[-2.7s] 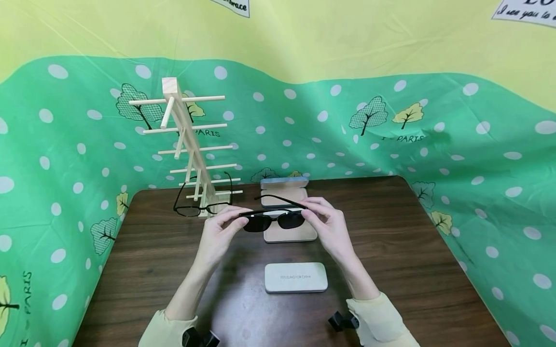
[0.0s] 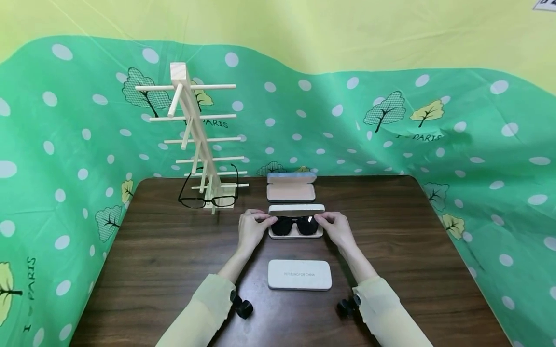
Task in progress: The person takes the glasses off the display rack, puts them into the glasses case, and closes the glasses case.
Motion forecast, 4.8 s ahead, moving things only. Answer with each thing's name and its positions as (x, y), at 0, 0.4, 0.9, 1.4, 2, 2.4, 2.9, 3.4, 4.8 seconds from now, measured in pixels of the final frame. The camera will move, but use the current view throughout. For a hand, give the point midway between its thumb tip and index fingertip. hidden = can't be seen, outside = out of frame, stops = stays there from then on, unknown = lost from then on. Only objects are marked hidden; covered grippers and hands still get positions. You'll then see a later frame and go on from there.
right hand: (325, 217) (326, 218) (327, 218) (331, 215) (330, 205) (326, 210) (324, 212) (325, 215) (324, 220)

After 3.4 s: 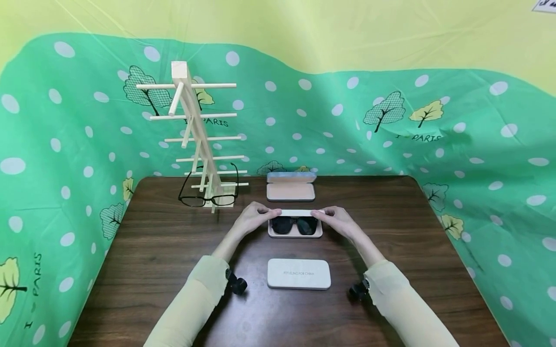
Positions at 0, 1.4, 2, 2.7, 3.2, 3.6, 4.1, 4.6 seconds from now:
left hand: (284, 217) (283, 218) (283, 220) (283, 222) (283, 225) (283, 225) (279, 218) (269, 218)
right hand: (325, 214) (324, 220) (323, 222) (322, 224) (322, 228) (322, 228) (322, 217) (318, 203)

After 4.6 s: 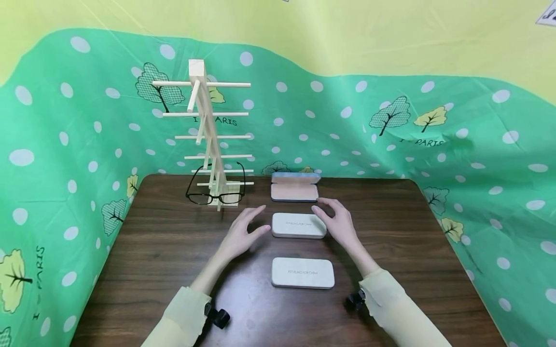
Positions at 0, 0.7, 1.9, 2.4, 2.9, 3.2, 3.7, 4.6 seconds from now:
black-framed clear eyeglasses: (215, 199) (215, 199) (215, 199) (215, 199) (214, 199) (214, 200) (214, 201) (226, 212)
left hand: (276, 217) (260, 214) (200, 196) (187, 189) (189, 189) (194, 191) (195, 195) (203, 210)
right hand: (323, 204) (296, 193) (259, 187) (255, 187) (252, 189) (251, 190) (250, 191) (261, 195)

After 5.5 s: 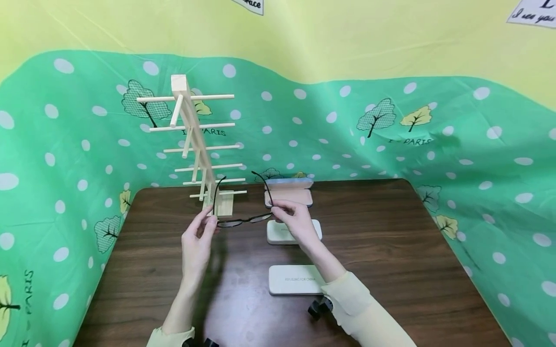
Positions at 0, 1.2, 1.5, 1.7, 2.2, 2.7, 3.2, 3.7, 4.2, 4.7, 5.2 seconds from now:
black-framed clear eyeglasses: (244, 221) (273, 217) (275, 218) (276, 218) stops
left hand: (221, 212) (256, 210) (261, 211) (262, 212) (263, 213) stops
right hand: (280, 206) (307, 203) (309, 203) (309, 203) (312, 205) (311, 208) stops

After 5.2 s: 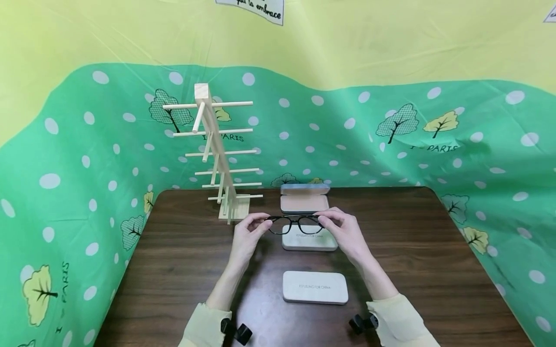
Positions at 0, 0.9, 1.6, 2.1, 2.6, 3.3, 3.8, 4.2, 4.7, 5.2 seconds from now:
black-framed clear eyeglasses: (295, 225) (297, 217) (301, 207) (303, 203) stops
left hand: (279, 221) (282, 214) (287, 203) (290, 199) (290, 198) (292, 198) (292, 198) (292, 198) (287, 192) (293, 192)
right hand: (325, 217) (331, 212) (333, 204) (332, 199) (331, 197) (332, 199) (333, 199) (332, 199) (339, 196) (337, 186)

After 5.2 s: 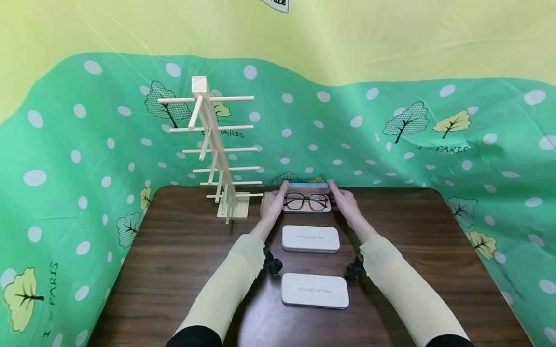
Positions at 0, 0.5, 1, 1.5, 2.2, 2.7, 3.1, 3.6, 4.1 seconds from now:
right hand: (340, 187) (339, 186) (337, 189) (336, 192) (337, 195) (336, 200) stops

